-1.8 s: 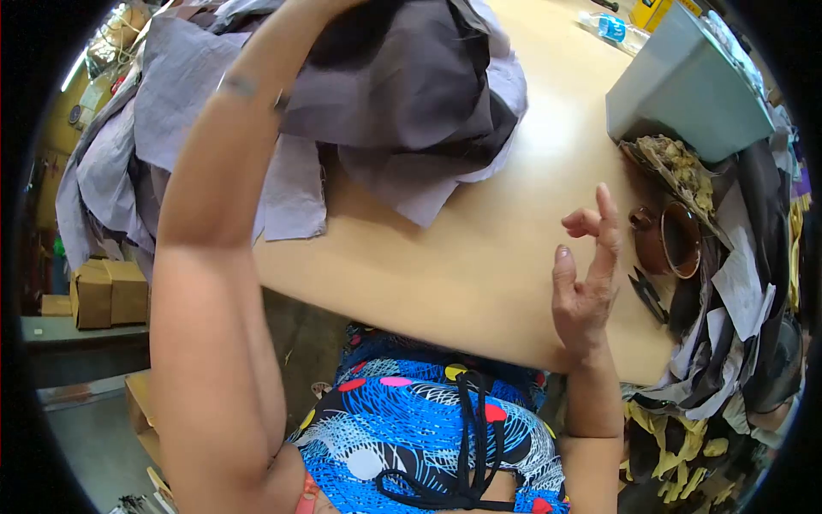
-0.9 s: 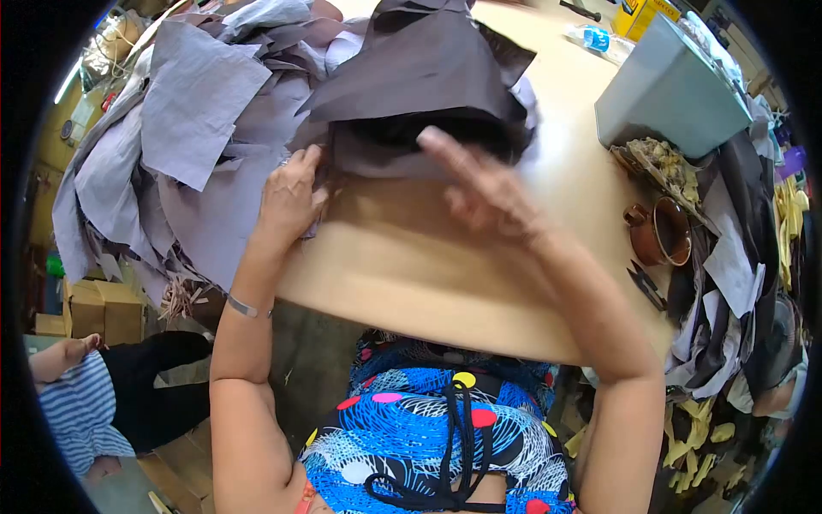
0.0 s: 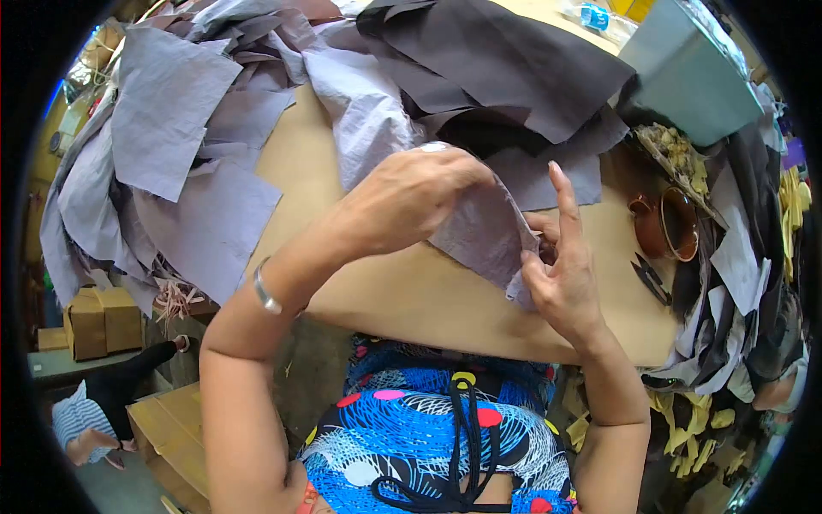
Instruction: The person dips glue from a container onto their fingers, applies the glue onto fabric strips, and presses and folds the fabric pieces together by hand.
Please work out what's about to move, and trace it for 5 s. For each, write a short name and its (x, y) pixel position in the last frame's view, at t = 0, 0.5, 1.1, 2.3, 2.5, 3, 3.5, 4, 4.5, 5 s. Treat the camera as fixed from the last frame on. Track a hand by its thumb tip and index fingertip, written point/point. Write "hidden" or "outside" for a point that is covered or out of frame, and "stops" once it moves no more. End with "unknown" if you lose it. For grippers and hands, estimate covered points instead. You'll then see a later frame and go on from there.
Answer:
lavender and dark brown sewn fabric piece: (456, 116) (454, 107) (437, 83) (378, 152) (368, 150) (411, 119) (404, 127) (385, 146) (403, 142) (399, 145)
left hand: (456, 187)/(484, 173) (477, 104)/(487, 103) (420, 105)/(419, 77) (428, 269)/(472, 246) (456, 297)/(477, 263) (411, 266)/(430, 236) (415, 215)/(442, 170) (445, 236)/(477, 207) (446, 244)/(486, 210) (445, 245)/(485, 212)
right hand: (530, 255)/(558, 168) (534, 256)/(507, 205) (533, 273)/(525, 213) (576, 215)/(557, 165) (601, 196)/(595, 143) (582, 205)/(587, 152) (578, 203)/(576, 150) (604, 219)/(597, 163) (688, 265)/(701, 235) (669, 265)/(685, 243)

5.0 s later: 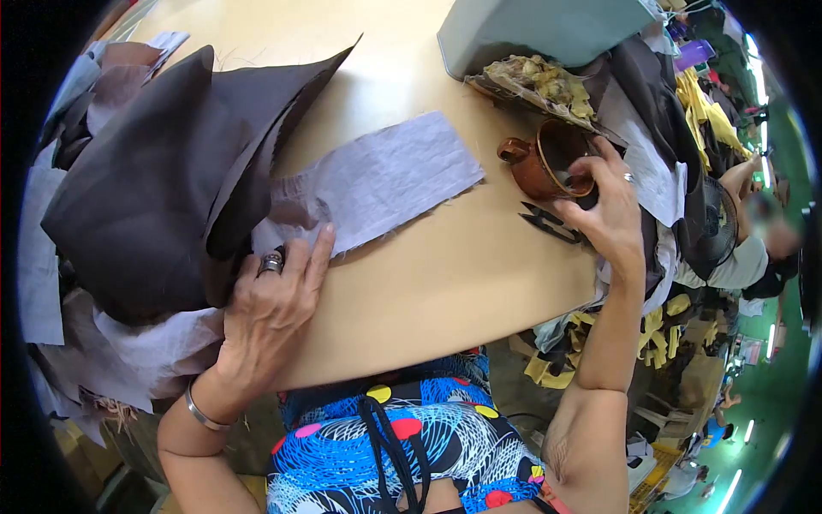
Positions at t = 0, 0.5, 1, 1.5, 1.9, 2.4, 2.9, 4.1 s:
lavender and dark brown sewn fabric piece: (212, 193) (212, 197) (212, 199) (208, 201) (210, 203) (215, 203) (212, 211) (209, 235)
left hand: (297, 279)/(325, 227) (307, 284)/(338, 233) (310, 283)/(339, 232) (306, 282)/(336, 233) (293, 298)/(308, 251) (295, 297)/(309, 249) (296, 298)/(309, 250) (282, 314)/(288, 295)
right hand: (565, 205)/(578, 175) (503, 227)/(481, 185) (485, 213)/(479, 177) (482, 213)/(465, 175) (440, 252)/(401, 222) (559, 207)/(573, 176) (467, 258)/(437, 220) (370, 288)/(341, 245)

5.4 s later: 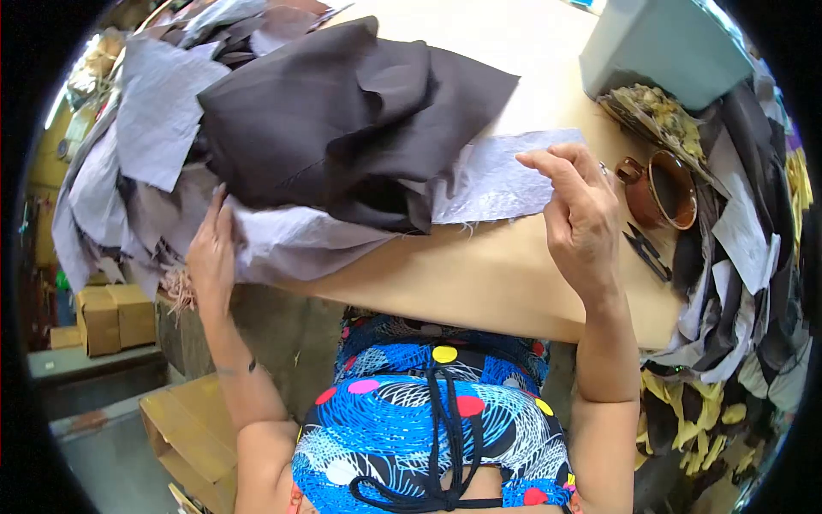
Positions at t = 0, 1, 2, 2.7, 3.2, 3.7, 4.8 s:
lavender and dark brown sewn fabric piece: (353, 148) (418, 114) (375, 41) (365, 101) (388, 124) (398, 116) (401, 96)
left hand: (225, 205)/(225, 195) (318, 126)/(304, 115) (362, 135)/(378, 129) (297, 225)/(334, 200) (270, 213)/(302, 192) (238, 201)/(254, 171) (330, 2)/outside
right hand: (556, 200)/(528, 159) (526, 226)/(500, 174) (603, 182)/(612, 119) (522, 63)/outside (533, 157)/(503, 87) (540, 158)/(535, 73) (548, 115)/(563, 77)

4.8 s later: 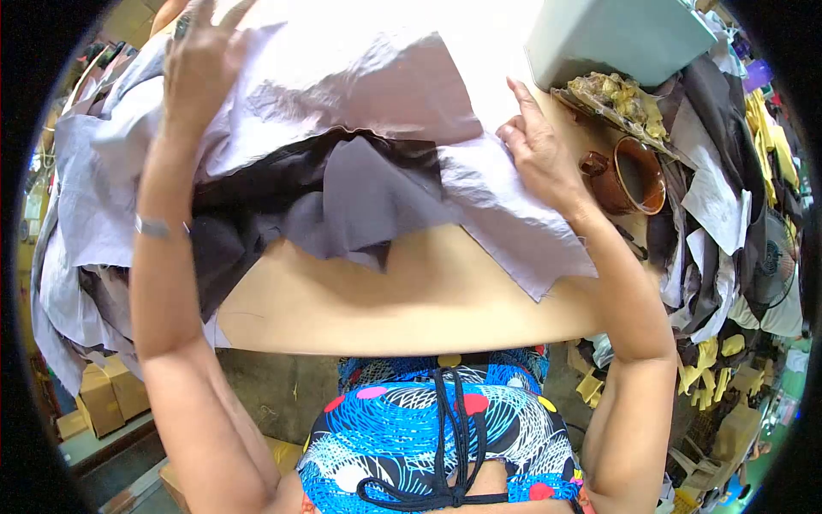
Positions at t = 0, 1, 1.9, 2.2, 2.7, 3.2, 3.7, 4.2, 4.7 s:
lavender and dark brown sewn fabric piece: (347, 135) (302, 137) (297, 128) (265, 60) (351, 71) (368, 34) (415, 73) (391, 74) (391, 70)
left hand: (251, 42)/(253, 11) (393, 193)/(419, 171) (354, 179)/(368, 148) (238, 44)/(252, 30) (474, 84)/(485, 82) (350, 21)/(349, 21) (500, 127)/(527, 113) (494, 173)/(500, 127) (494, 169)/(506, 134)
right hand: (505, 125)/(515, 79) (486, 247)/(444, 202) (507, 237)/(462, 168) (326, 160)/(284, 82) (502, 231)/(509, 157) (415, 237)/(413, 140) (524, 243)/(548, 171) (576, 289)/(606, 249) (602, 282)/(620, 252)

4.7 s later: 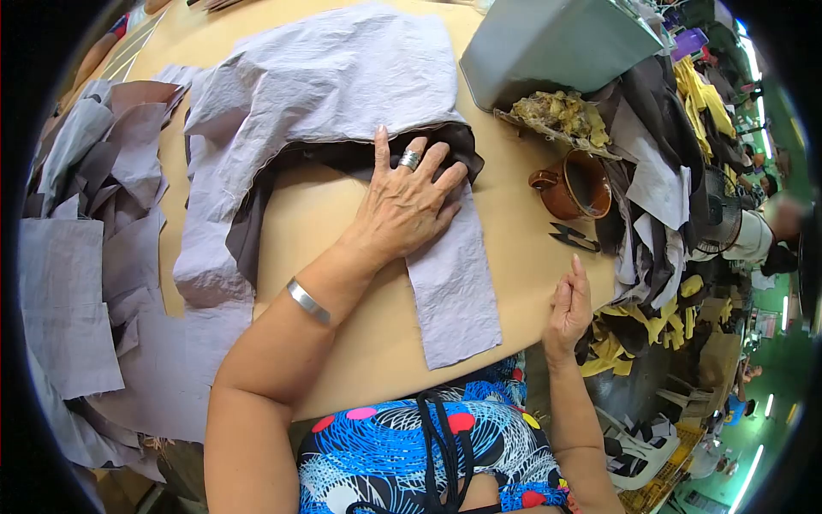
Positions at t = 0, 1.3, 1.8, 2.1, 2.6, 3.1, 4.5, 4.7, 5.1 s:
lavender and dark brown sewn fabric piece: (334, 116) (334, 115) (333, 113) (323, 110) (328, 96) (330, 100) stops
left hand: (451, 204)/(459, 169) (453, 203)/(461, 169) (456, 188)/(457, 169) (452, 189)/(456, 164) (447, 192)/(460, 167) (451, 187)/(464, 170) (541, 201)/(537, 202) (512, 193)/(510, 206) (507, 178)/(506, 200)
right hand: (564, 284)/(576, 256) (551, 284)/(569, 259) (543, 289)/(559, 262) (543, 290)/(562, 256) (539, 291)/(551, 258) (532, 218)/(550, 171) (543, 203)/(516, 135) (523, 205)/(511, 138) (518, 201)/(516, 135)

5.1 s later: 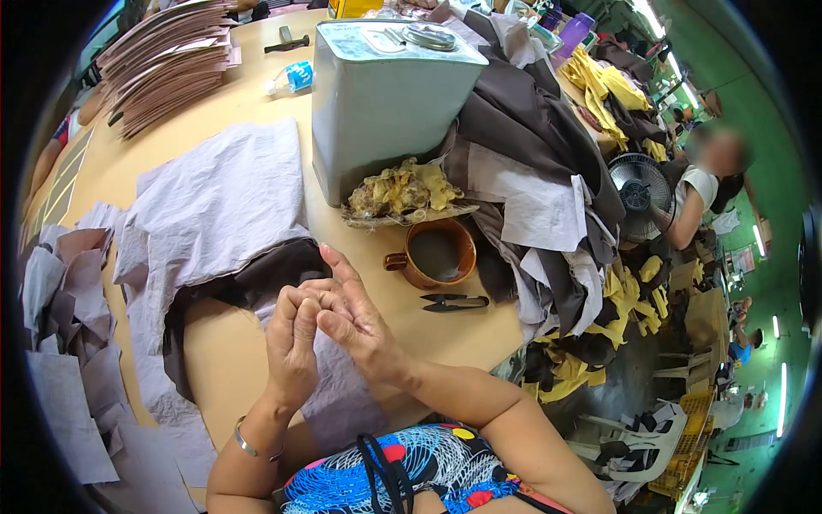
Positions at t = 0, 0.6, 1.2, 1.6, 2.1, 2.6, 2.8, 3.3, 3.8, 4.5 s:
left hand: (307, 300)/(319, 315) (289, 280)/(293, 277) (268, 274)/(284, 291) (307, 288)/(320, 320) (322, 305)/(313, 298) (314, 311)/(295, 264) (317, 317)/(294, 266) (317, 317)/(294, 286) (319, 319)/(295, 264) (318, 325)/(305, 265)
right hand: (319, 319)/(327, 245) (405, 301)/(368, 225) (323, 415)/(290, 299) (430, 326)/(438, 274) (442, 294)/(449, 255) (368, 329)/(359, 310) (327, 298)/(310, 263) (330, 276)/(315, 225) (334, 258)/(311, 218) (341, 279)/(324, 252)

